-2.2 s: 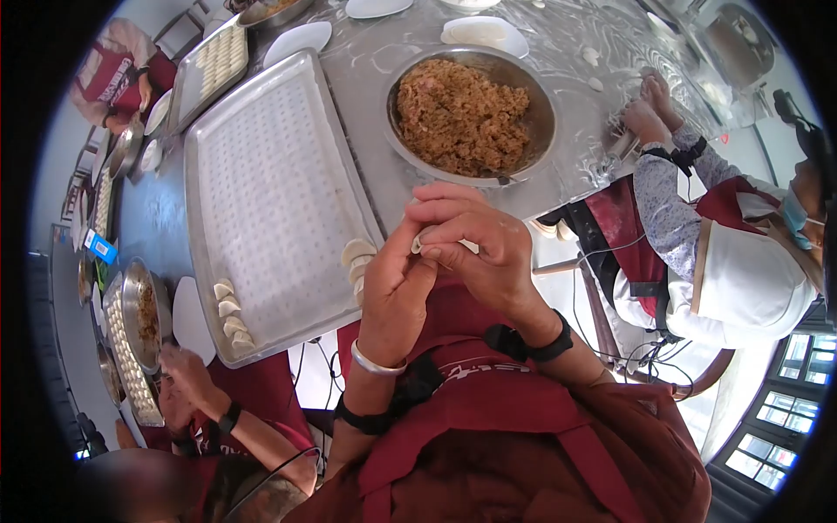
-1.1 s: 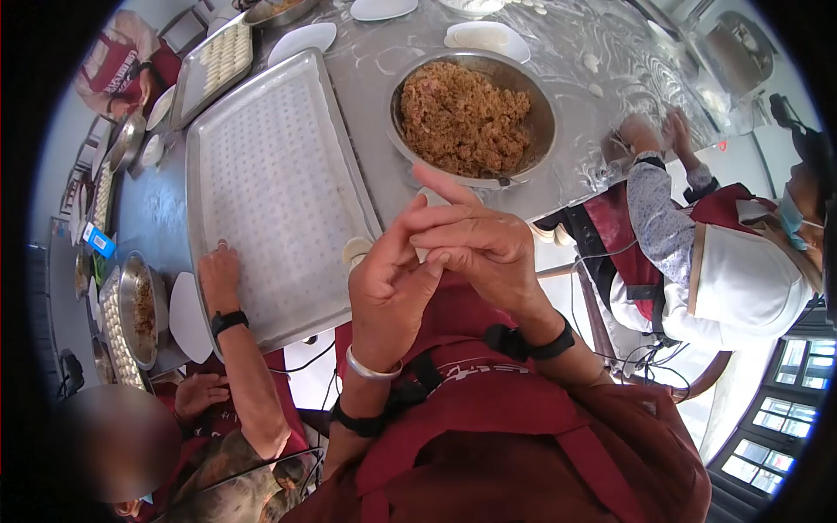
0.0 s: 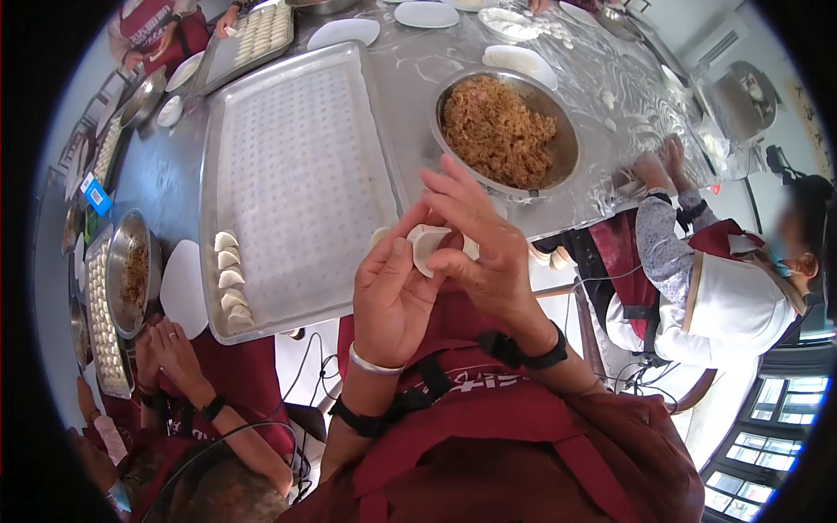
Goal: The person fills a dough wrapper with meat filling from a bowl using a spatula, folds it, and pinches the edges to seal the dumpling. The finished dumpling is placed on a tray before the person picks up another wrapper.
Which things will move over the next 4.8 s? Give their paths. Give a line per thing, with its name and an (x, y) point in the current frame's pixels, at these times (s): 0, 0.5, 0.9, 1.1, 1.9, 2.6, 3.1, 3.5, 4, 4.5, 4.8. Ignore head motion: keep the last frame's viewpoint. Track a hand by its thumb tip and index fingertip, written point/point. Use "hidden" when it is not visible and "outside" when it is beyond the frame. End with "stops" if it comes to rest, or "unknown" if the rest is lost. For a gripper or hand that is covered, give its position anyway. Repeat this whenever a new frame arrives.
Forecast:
white crescent dumpling: (429, 248) (438, 257) (445, 262) (443, 276) (398, 254) (368, 289) (302, 290) (316, 301) (412, 311) (361, 254) (371, 210)
left hand: (399, 237)/(424, 202) (413, 245)/(437, 209) (394, 244)/(440, 224) (398, 246)/(446, 235) (399, 259)/(403, 224) (365, 282)/(376, 264) (304, 284)/(314, 255) (277, 298)/(317, 266) (380, 293)/(412, 269) (365, 257)/(363, 234) (370, 215)/(372, 197)
right hand: (426, 254)/(423, 205) (438, 246)/(440, 232) (443, 263)/(439, 246) (448, 272)/(443, 259) (406, 257)/(404, 240) (351, 289)/(343, 276) (307, 296)/(288, 268) (317, 310)/(307, 269) (415, 309)/(407, 285) (507, 283)/(503, 271) (512, 280)/(508, 269)

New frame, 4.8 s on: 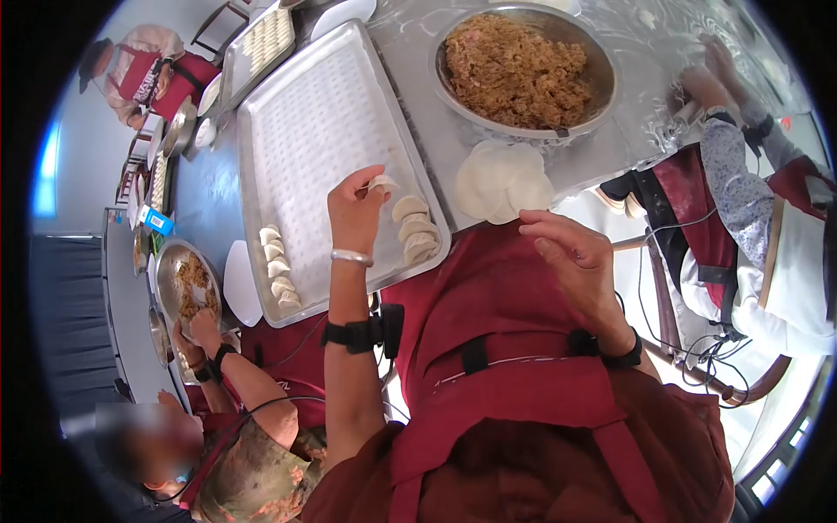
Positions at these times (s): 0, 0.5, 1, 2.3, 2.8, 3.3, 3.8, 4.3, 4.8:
white crescent dumpling: (382, 183) (401, 185) stops
round dough wrapper: hidden hidden hidden (480, 237) (492, 244) (496, 255) (511, 282) (519, 276) (512, 236)
left hand: (381, 189)/(383, 170) (396, 186)/(400, 173) (393, 192)/(405, 176) (460, 207)/(495, 195) (497, 254)/(505, 219) (501, 255)/(506, 227) (510, 281)/(520, 249) (524, 273)/(531, 249) (514, 229)/(522, 208)
right hand: (538, 243)/(529, 229) (555, 230)/(547, 219) (578, 216)/(580, 195) (505, 241)/(497, 226) (540, 227)/(526, 223) (560, 216)/(550, 206) (572, 229)/(565, 218) (590, 179)/(614, 144) (551, 110)/(551, 103)

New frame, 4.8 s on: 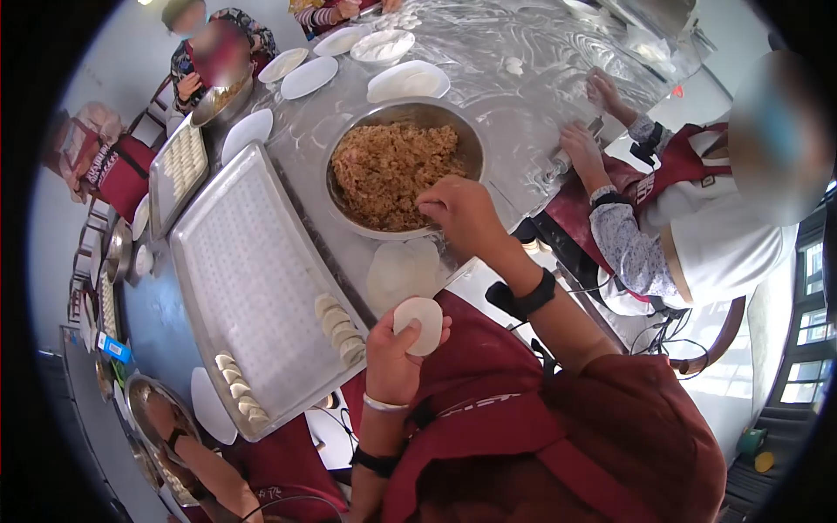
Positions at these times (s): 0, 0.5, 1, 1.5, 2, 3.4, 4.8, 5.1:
round dough wrapper: (417, 326) (405, 303) (405, 304) (384, 298) (357, 277) (332, 285) (351, 299) (355, 293)
flat metal spatula: (429, 217) (442, 175) (440, 193) (418, 181) (411, 188) (369, 262) (422, 206) (423, 234)
left hand: (416, 321)/(420, 300) (403, 296)/(408, 279) (403, 297)/(406, 280) (380, 293)/(383, 274) (346, 270)/(355, 257) (291, 285)/(325, 262) (306, 293)/(345, 274) (310, 287)/(346, 267)
right hand: (426, 209)/(425, 202) (451, 164)/(449, 163) (429, 194)/(428, 189) (425, 161)/(427, 168) (414, 173)/(415, 178) (387, 233)/(381, 238) (449, 182)/(439, 185) (452, 207)/(440, 209)

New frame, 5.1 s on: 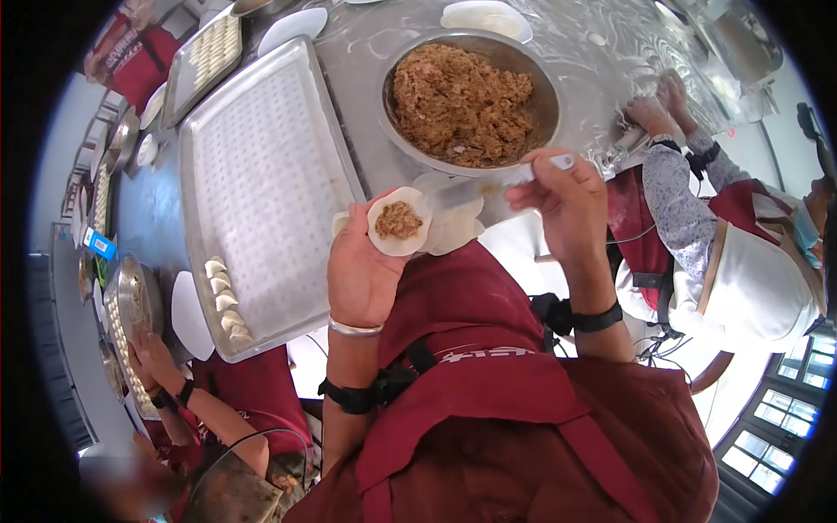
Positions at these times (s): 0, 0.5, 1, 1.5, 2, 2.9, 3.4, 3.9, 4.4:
round dough wrapper: (399, 222) (410, 227) (419, 235) (414, 228) (404, 225) (361, 257) (349, 268) (360, 281) (369, 298)
flat metal spatula: (500, 179) (464, 205) (467, 200) (546, 136) (529, 153) (490, 192) stops
left hand: (348, 204)/(394, 190) (356, 207)/(406, 195) (365, 208)/(420, 202) (362, 206)/(413, 199) (349, 207)/(406, 195) (354, 264)/(355, 220) (336, 285)/(326, 249) (355, 294)/(348, 254) (361, 307)/(350, 268)
right hand: (542, 161)/(527, 158) (511, 172)/(498, 172) (510, 171)/(495, 171) (574, 136)/(568, 130) (475, 233)/(464, 196) (376, 254)/(369, 227) (368, 272)/(363, 247) (383, 280)/(376, 261) (382, 302)/(378, 285)

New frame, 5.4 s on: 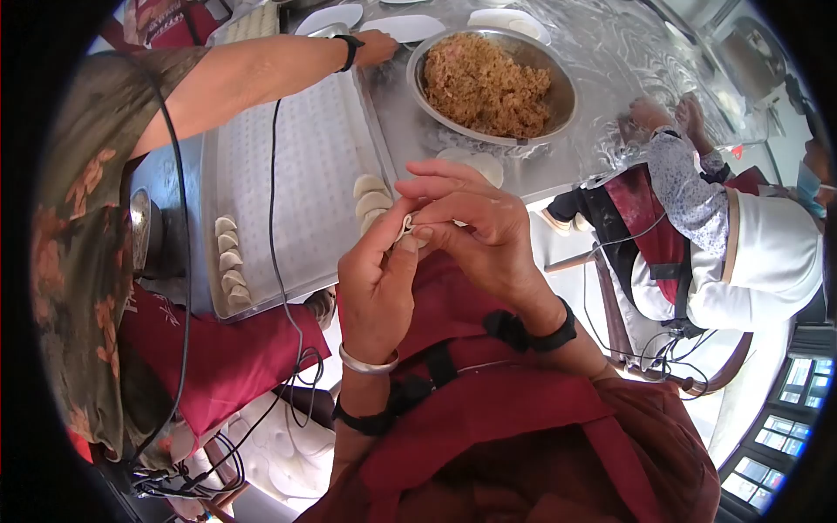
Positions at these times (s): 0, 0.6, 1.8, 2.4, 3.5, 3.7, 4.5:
round dough wrapper: (409, 230) (413, 218) (412, 233) (428, 246) (427, 244) (426, 252) (430, 237)
left hand: (408, 232)/(408, 196) (416, 234)/(403, 189) (419, 235)/(410, 188) (437, 252)/(425, 193) (423, 246)/(405, 195) (424, 252)/(415, 202) (429, 247)/(425, 209)
right hand: (423, 234)/(418, 220) (426, 215)/(421, 200) (421, 237)/(416, 215) (418, 259)/(411, 232) (422, 233)/(420, 217) (423, 242)/(412, 219) (415, 252)/(409, 227)

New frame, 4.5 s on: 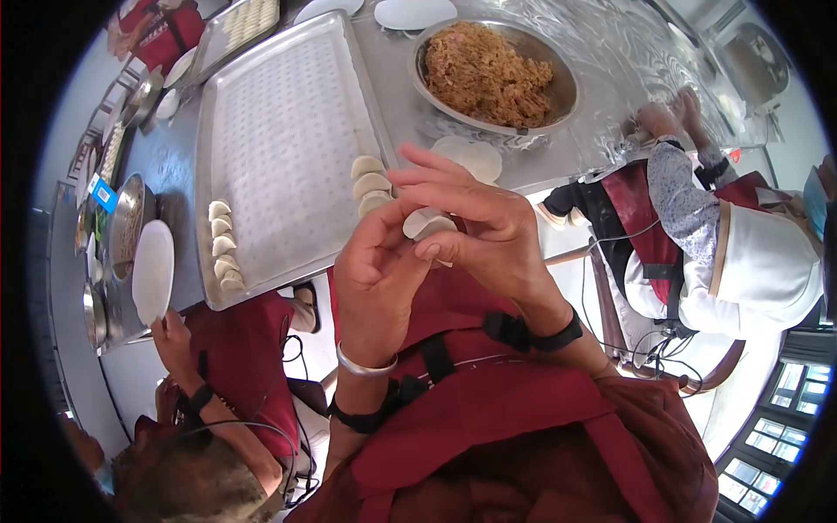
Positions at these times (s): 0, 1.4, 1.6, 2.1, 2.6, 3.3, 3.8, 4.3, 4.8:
round dough wrapper: (429, 228) (409, 230) (405, 233) (381, 246) (363, 236) (368, 258) (381, 289) (397, 308) (400, 268)
left hand: (427, 238)/(424, 198) (386, 237)/(398, 185) (385, 241)/(397, 184) (366, 254)/(374, 196) (337, 243)/(359, 187) (325, 253)/(373, 211) (348, 267)/(395, 237) (366, 273)/(420, 245) (378, 279)/(409, 234)
right hand: (413, 243)/(407, 217) (408, 235)/(397, 185) (401, 238)/(397, 182) (395, 228)/(388, 217) (369, 218)/(356, 199) (375, 248)/(367, 238) (381, 285)/(376, 274) (389, 303)/(389, 295) (406, 263)/(397, 252)

